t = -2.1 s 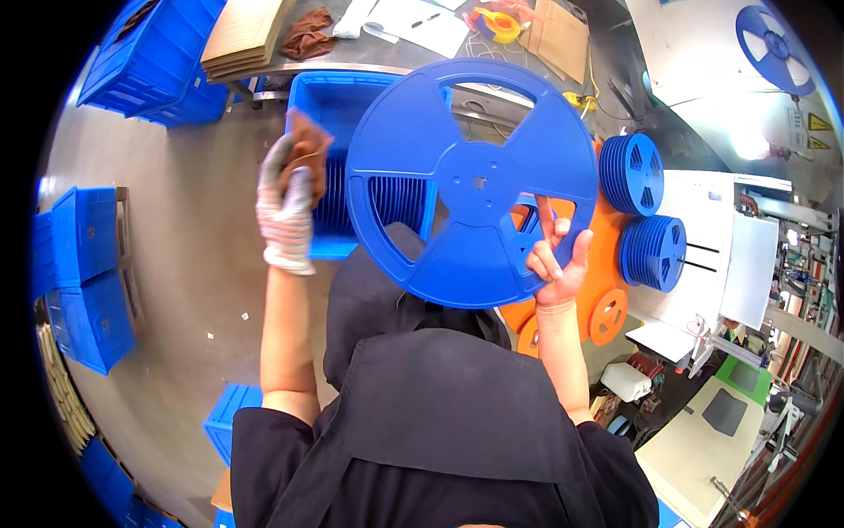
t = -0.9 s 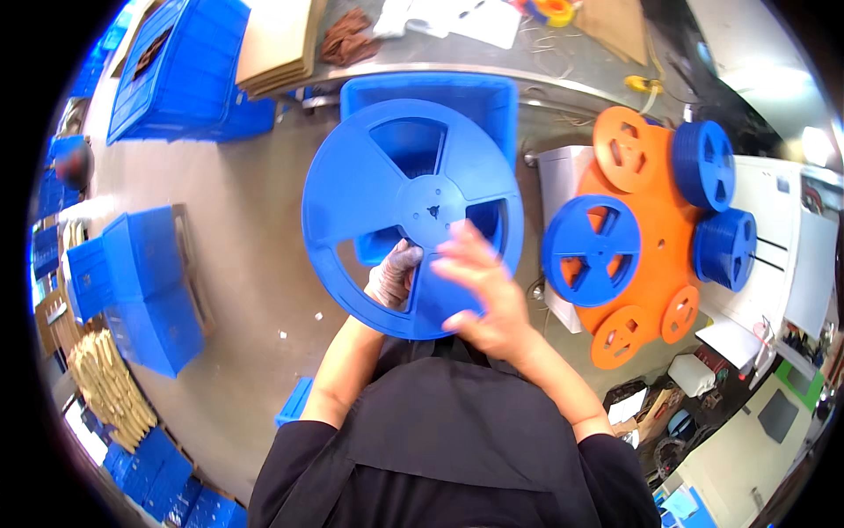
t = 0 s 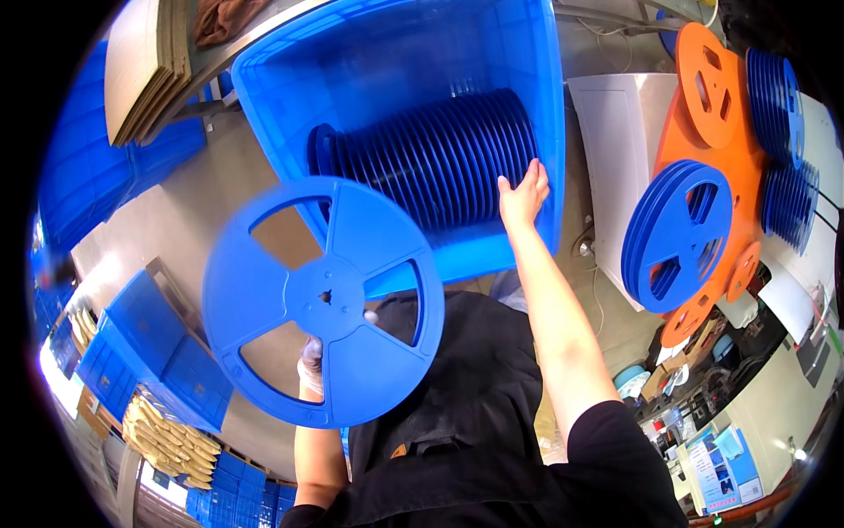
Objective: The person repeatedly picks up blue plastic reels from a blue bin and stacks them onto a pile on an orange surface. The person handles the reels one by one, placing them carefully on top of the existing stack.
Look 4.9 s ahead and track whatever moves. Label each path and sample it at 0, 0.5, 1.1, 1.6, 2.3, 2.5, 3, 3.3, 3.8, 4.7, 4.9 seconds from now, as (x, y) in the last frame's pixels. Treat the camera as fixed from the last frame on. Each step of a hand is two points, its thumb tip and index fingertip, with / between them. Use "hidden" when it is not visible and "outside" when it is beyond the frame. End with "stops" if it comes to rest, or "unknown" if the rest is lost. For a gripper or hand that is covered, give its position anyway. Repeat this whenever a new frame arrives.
brown cloth: hidden (501, 210) (354, 197) (396, 310) (443, 348) (460, 359) (478, 347) (478, 471) outside outside outside
blue plastic reel: (324, 300) (516, 156) (524, 145) (524, 145) hidden hidden hidden hidden hidden hidden hidden
blue plastic reel: (684, 238) (684, 238) (684, 238) (684, 238) (665, 234) (673, 236) (760, 293) (752, 299) (749, 342) (754, 508) (741, 522)
small stack of blue reels: (673, 236) (673, 236) (673, 236) (673, 236) (657, 232) (663, 233) (774, 285) (744, 293) (742, 344) (787, 319) (791, 319)
left hand: (317, 342)/(355, 300) (519, 176)/(513, 160) (360, 207)/(332, 184) (390, 296)/(371, 277) (441, 338)/(422, 316) (461, 348)/(440, 325) (462, 344)/(474, 310) outside/(385, 414) outside outside outside
right hand: (506, 176)/(538, 159) (463, 212)/(481, 190) (497, 152)/(519, 117) (523, 267)/(541, 230) (600, 281)/(617, 262) (615, 287)/(625, 264) (797, 345)/(787, 332) (793, 390)/(793, 388) (803, 433)/(801, 432) unknown

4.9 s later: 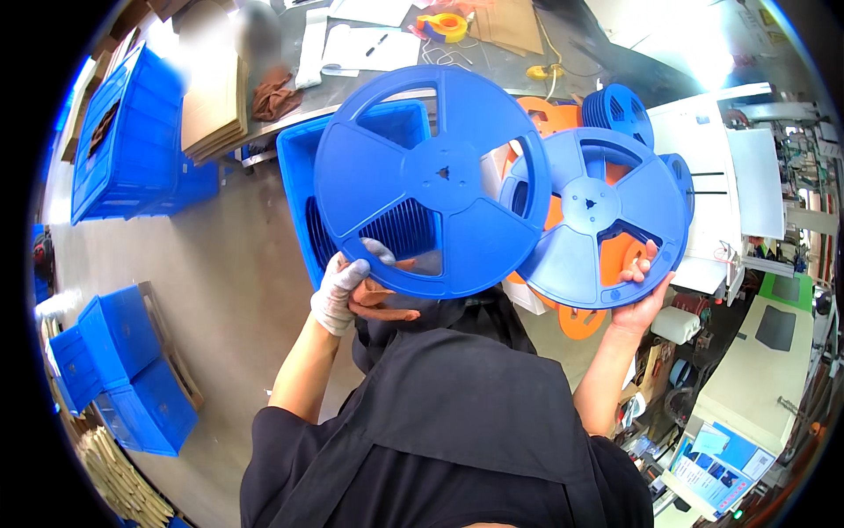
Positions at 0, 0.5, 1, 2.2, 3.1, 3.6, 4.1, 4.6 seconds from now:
brown cloth: (380, 301) (371, 278) (470, 287) (294, 309) (390, 290) (454, 285) (395, 253) (402, 197)
blue plastic reel: (437, 177) (360, 171) (482, 181) hidden hidden hidden hidden hidden
small stack of blue reels: (595, 214) (593, 208) (533, 196) (350, 200) (381, 195) (463, 198) (395, 207) (408, 165)
blue plastic reel: hidden hidden hidden (592, 244) (571, 203) (499, 203) (420, 204) (424, 160)
left hand: (364, 263)/(380, 251) (367, 249)/(361, 234) (492, 271)/(489, 251) (253, 269)/(269, 236) (399, 263)/(400, 217) (480, 262)/(474, 234) (408, 219)/(405, 212) (413, 176)/(415, 172)
right hand: (674, 274)/(649, 242) (678, 290)/(661, 260) (572, 229)/(538, 202) (625, 251)/(612, 248) (652, 265)/(632, 242) (480, 243)/(475, 209) (460, 240)/(453, 229) (499, 329)/(487, 333)

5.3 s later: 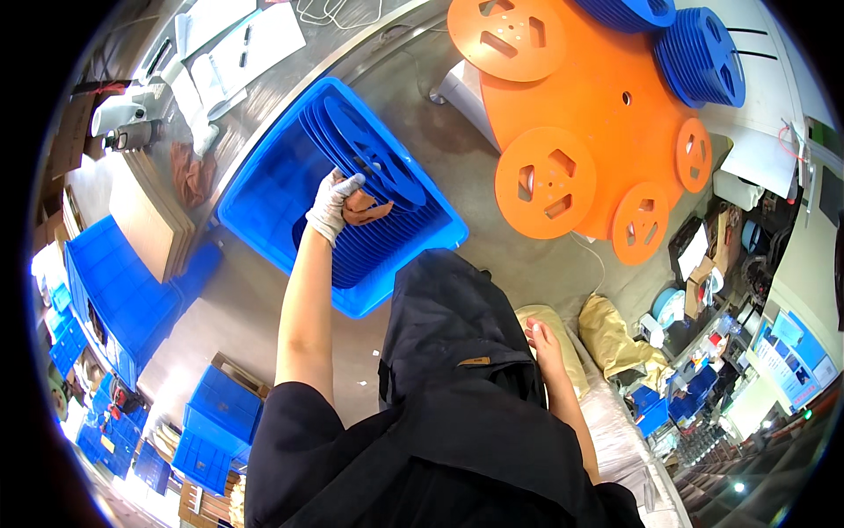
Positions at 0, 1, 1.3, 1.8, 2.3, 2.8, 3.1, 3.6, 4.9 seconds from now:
brown cloth: (364, 207) (356, 216) (361, 207) (386, 280) (439, 320) (445, 317) (448, 313) (453, 298) (473, 287)
blue plastic reel: (374, 150) (355, 152) (366, 152) (370, 135) (374, 120) (361, 136) (358, 139) hidden hidden
tall stack of blue reels: (628, 8) (628, 8) (628, 8) (628, 8) (628, 8) (628, 8) (628, 8) (628, 8) outside
left hand: (362, 177)/(366, 164) (349, 187)/(354, 165) (353, 181)/(353, 171) (379, 260)/(377, 253) (433, 308)/(428, 300) (436, 305)/(434, 298) (438, 302)/(435, 295) (465, 304)/(449, 285) (483, 287)/(469, 279)
right hand: (535, 324)/(528, 320) (531, 322)/(526, 317) (531, 318)/(526, 312) (512, 292)/(512, 284) (379, 128)/(382, 119) (364, 128)/(374, 123) (367, 130)/(377, 120) (490, 199)/(489, 187) (569, 24)/(572, 0)

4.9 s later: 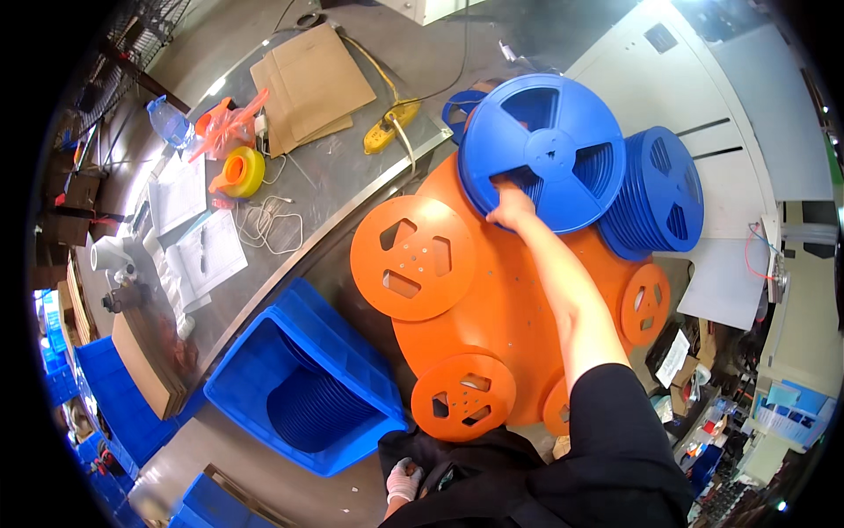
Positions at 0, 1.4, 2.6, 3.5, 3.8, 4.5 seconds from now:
brown cloth: (411, 469) hidden (360, 500) (280, 507) outside outside
tall stack of blue reels: (542, 153) (473, 392) (479, 391) (419, 477) (390, 502) (370, 502)
blue plastic reel: (550, 150) (477, 398) (480, 399) (395, 518) outside outside
left hand: (420, 470)/(410, 461) (341, 476)/(342, 467) (370, 508)/(362, 490) (279, 511)/(263, 495) outside outside
right hand: (488, 217)/(494, 179) (427, 459)/(437, 435) (422, 445)/(434, 417) outside outside outside

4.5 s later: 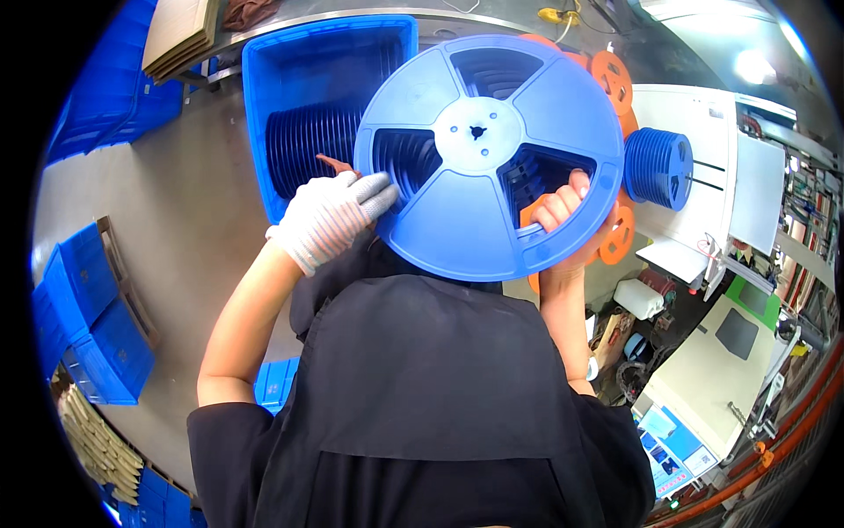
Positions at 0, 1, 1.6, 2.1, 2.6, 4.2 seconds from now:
brown cloth: (335, 166) (285, 212) (350, 138) (367, 142) hidden (359, 135)
tall stack of blue reels: (485, 153) (519, 192) (531, 211) (541, 217) (560, 200) hidden
blue plastic reel: (483, 145) (334, 90) (353, 79) (381, 91) hidden hidden
blue plastic reel: hidden (512, 182) (524, 202) (536, 208) (560, 196) (350, 87)
left hand: (363, 216)/(390, 191) (265, 176)/(272, 162) (344, 109)/(344, 106) (367, 120)/(360, 101) (446, 206)/(475, 201) (349, 116)/(347, 112)
right hand: (622, 202)/(588, 197) (592, 211)/(573, 206) (583, 249)/(564, 242) (595, 263)/(575, 254) (637, 273)/(620, 265) unknown

